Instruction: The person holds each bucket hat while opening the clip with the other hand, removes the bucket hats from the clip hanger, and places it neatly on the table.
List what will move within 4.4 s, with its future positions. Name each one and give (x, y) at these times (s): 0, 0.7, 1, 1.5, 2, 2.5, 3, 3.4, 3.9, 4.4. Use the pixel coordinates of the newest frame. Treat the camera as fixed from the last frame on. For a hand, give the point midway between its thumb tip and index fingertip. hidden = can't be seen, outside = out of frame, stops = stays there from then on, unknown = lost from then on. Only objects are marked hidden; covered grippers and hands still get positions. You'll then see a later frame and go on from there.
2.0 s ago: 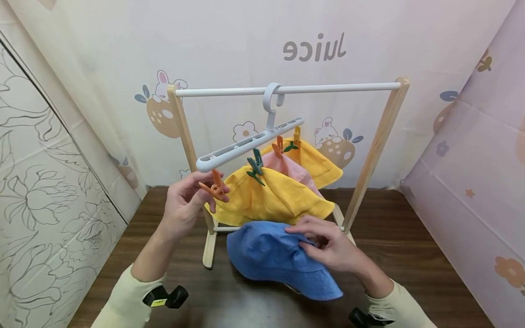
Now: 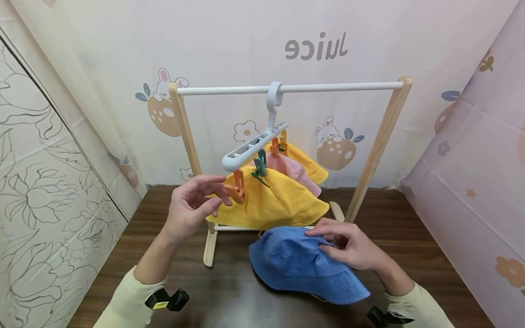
blue bucket hat: (305, 262) (309, 263) (315, 263) (324, 263) (336, 260) (346, 257) (362, 254) (374, 253) (388, 251) (395, 248)
left hand: (231, 190) (237, 197) (236, 197) (234, 197) (232, 198) (232, 199) (231, 198) (228, 198) (225, 198) (222, 198)
right hand: (323, 244) (328, 244) (333, 244) (343, 242) (355, 238) (364, 234) (382, 229) (396, 229) (411, 227) (419, 223)

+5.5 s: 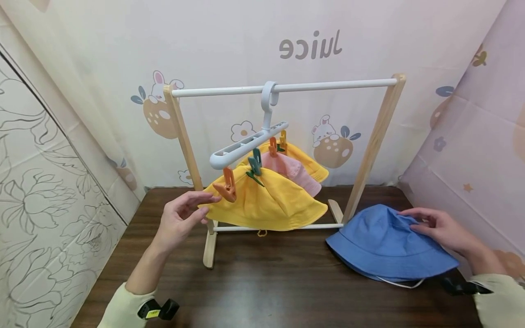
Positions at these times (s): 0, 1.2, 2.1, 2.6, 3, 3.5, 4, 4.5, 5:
left hand: (216, 204) (206, 206) (202, 206) (201, 207) (198, 204) (194, 202) (193, 198) (192, 192) (194, 190)
right hand: (417, 221) (409, 223) (412, 225) (415, 225) (412, 222) (410, 217) (410, 211) (410, 205) (408, 200)

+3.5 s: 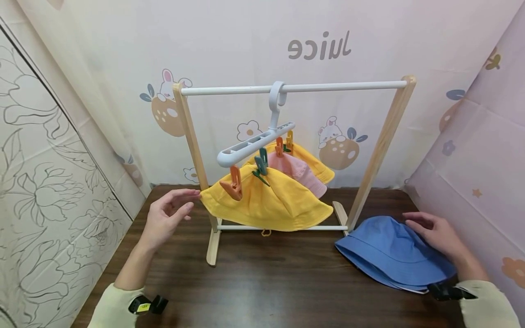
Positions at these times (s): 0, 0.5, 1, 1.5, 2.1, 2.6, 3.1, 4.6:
left hand: (199, 200) (199, 196) (198, 190) (200, 188) (202, 185) (204, 184) (207, 181) (218, 179)
right hand: (416, 221) (417, 215) (417, 210) (415, 204) (411, 196) (405, 194) (398, 195) (365, 193)

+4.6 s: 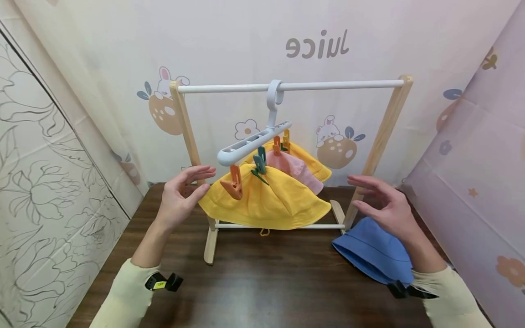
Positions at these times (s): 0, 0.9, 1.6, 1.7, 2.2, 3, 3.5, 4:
left hand: (216, 177) (226, 171) (235, 169) (236, 168) (242, 164) (252, 157) (260, 155) (263, 155)
right hand: (362, 191) (342, 190) (327, 191) (325, 191) (317, 192) (306, 185) (301, 181) (297, 181)

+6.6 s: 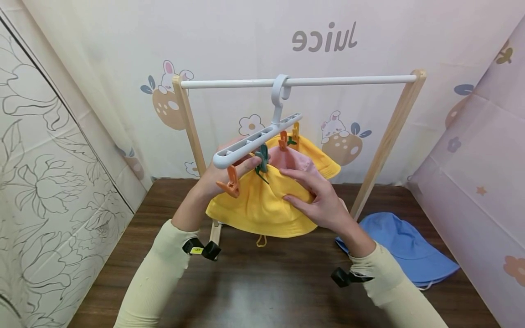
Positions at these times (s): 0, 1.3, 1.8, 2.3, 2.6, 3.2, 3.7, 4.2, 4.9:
gray hanger with colored clips: (261, 138) (259, 138) (257, 137) (257, 138) (256, 138) (257, 139) (252, 137) stops

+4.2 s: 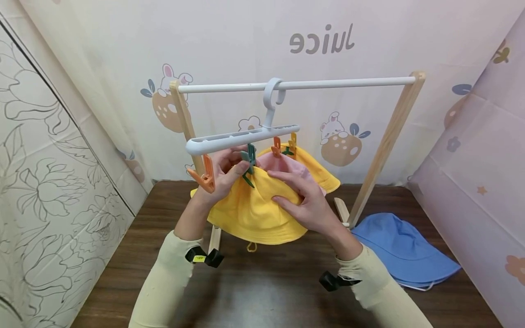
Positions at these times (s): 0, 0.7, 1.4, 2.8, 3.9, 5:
right hand: (280, 189) (280, 189) (280, 190) (281, 192) (281, 198) (281, 200)

